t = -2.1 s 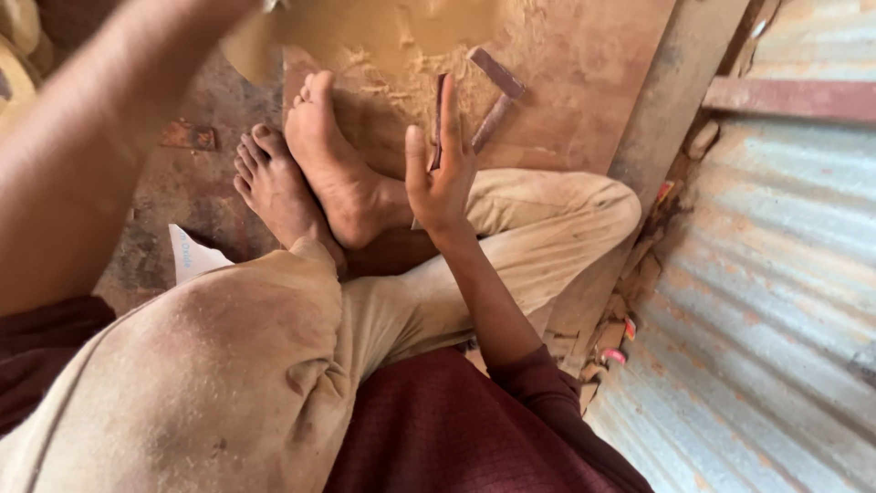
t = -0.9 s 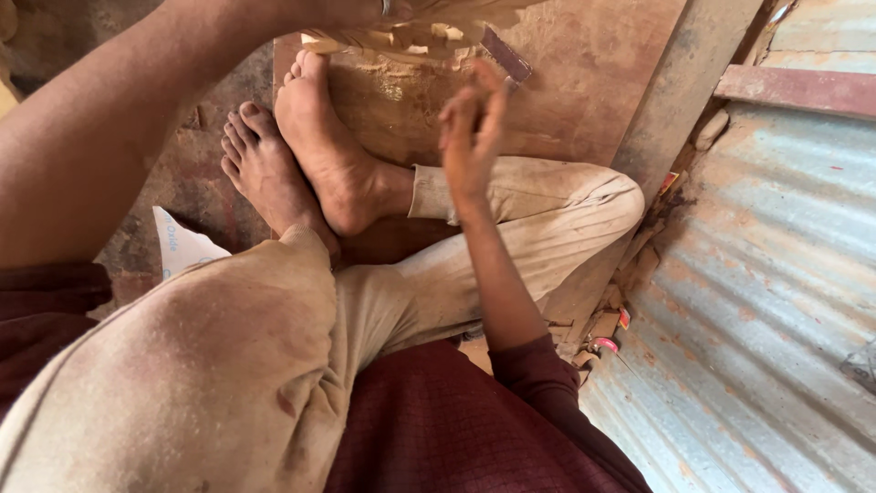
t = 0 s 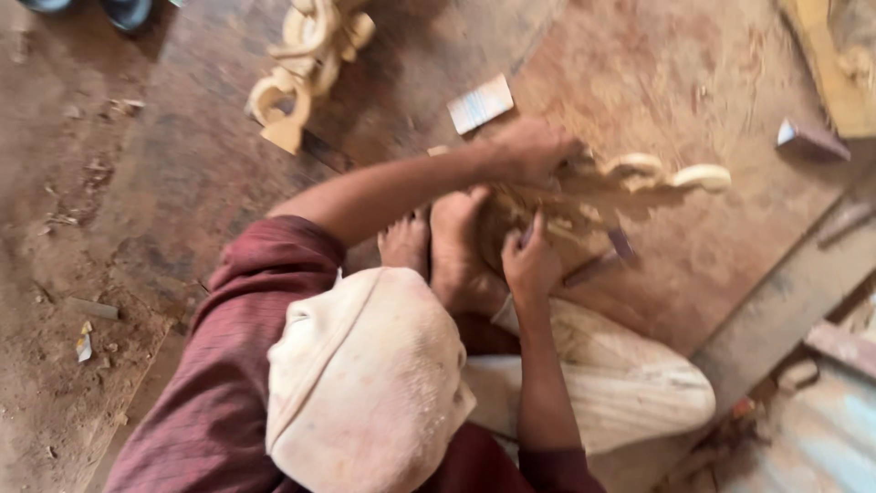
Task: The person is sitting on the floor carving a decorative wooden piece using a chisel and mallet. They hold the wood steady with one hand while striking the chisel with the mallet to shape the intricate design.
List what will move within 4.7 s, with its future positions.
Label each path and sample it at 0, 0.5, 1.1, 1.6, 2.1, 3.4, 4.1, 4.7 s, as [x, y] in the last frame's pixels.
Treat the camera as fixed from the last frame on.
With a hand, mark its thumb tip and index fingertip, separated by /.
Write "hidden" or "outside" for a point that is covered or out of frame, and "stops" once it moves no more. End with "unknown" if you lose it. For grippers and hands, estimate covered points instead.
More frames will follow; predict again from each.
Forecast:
folded dark sandpaper strip: [527, 233] [534, 220] [533, 222] [534, 221] [535, 217] [536, 218] [537, 211] [541, 211]
left hand: [560, 188]/[573, 160] [561, 186]/[578, 156] [565, 186]/[574, 158] [561, 181]/[579, 154] [565, 187]/[589, 142] [566, 191]/[593, 136] [565, 197]/[584, 138] [563, 197]/[577, 137]
right hand: [521, 226]/[540, 206] [529, 225]/[541, 200] [526, 228]/[542, 200] [525, 222]/[542, 198] [528, 221]/[546, 195] [530, 220]/[552, 192] [528, 219]/[549, 193] [529, 219]/[539, 195]

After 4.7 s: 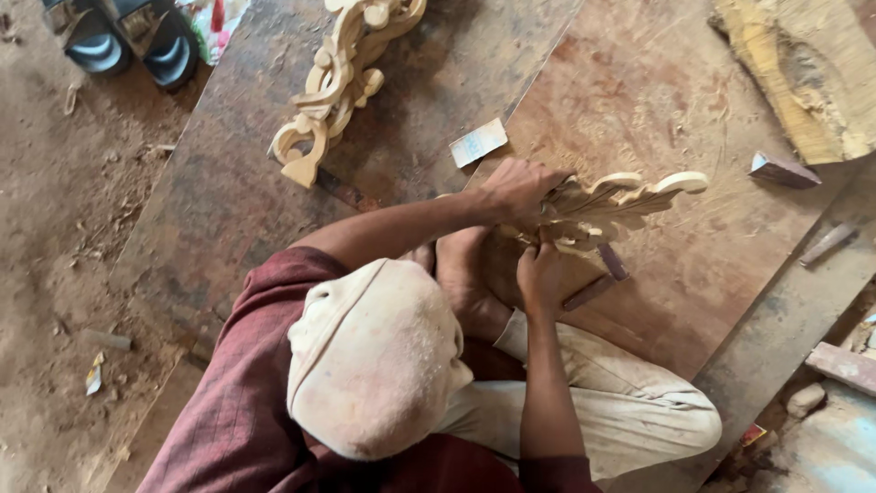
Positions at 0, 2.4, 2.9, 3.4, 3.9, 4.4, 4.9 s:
carved wooden leaf ornament: [586, 208] [563, 233] [569, 225] [575, 218] [581, 210] [582, 211] [573, 209]
left hand: [558, 227]/[569, 172] [536, 222]/[531, 211] unknown
right hand: [528, 250]/[537, 228] [517, 264]/[543, 236] [529, 267]/[548, 239] [524, 265]/[542, 236] [523, 253]/[540, 228] [523, 252]/[542, 230] [522, 259]/[550, 227]

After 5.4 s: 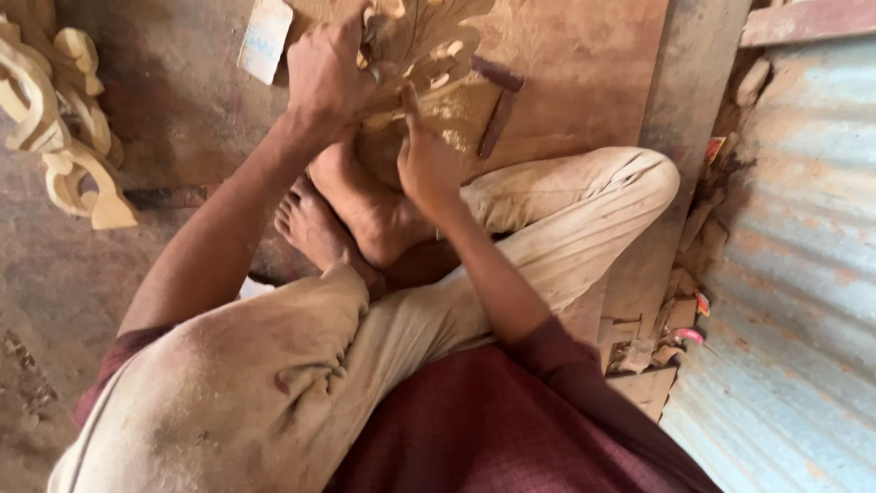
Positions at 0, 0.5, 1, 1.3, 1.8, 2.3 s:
carved wooden leaf ornament: [418, 41] [407, 52] [409, 54] [410, 45] [395, 52] outside
folded dark sandpaper strip: [405, 101] [403, 99] [402, 102] [404, 100] [433, 127] [407, 131]
left hand: [390, 66]/[365, 11] [391, 61]/[360, 27] [387, 66]/[359, 28] [386, 67]/[364, 19] [379, 40]/[345, 13] [348, 2]/outside
right hand: [407, 129]/[408, 74] [403, 124]/[404, 71] [407, 128]/[407, 81] [405, 123]/[406, 74] [436, 151]/[440, 104] [381, 126]/[386, 113]

